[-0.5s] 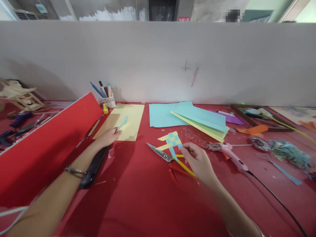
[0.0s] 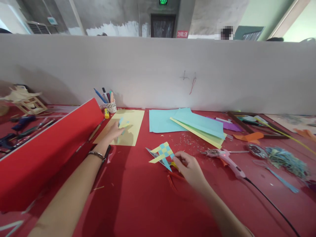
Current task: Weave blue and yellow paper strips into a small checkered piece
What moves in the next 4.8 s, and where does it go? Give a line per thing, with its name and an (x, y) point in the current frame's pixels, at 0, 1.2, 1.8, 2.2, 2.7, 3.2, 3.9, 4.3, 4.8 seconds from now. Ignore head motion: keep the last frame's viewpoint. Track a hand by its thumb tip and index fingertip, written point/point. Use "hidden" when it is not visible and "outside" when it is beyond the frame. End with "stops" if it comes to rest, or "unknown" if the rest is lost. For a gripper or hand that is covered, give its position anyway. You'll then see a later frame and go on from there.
woven blue and yellow checkered piece: (164, 151) (130, 143) (133, 145) stops
yellow paper sheet with folded edge: (201, 134) (201, 134) (188, 128) (189, 119) (188, 86) (165, 149) (155, 189) (155, 185) (154, 189)
left hand: (123, 128)/(123, 126) (130, 147)/(129, 149) (128, 147)/(127, 141) (128, 147)/(128, 142) (131, 147)/(132, 138) (125, 142)/(127, 136) (143, 218)/(145, 217) (138, 211)/(140, 213) (115, 207)/(122, 207)
right hand: (173, 157)/(172, 163) (172, 159)/(168, 163) (193, 134)/(193, 129) (192, 121)/(192, 121) (199, 105)/(199, 110) (180, 170)/(173, 171) (160, 223)/(160, 220) (165, 208)/(166, 213) (184, 206)/(183, 211)

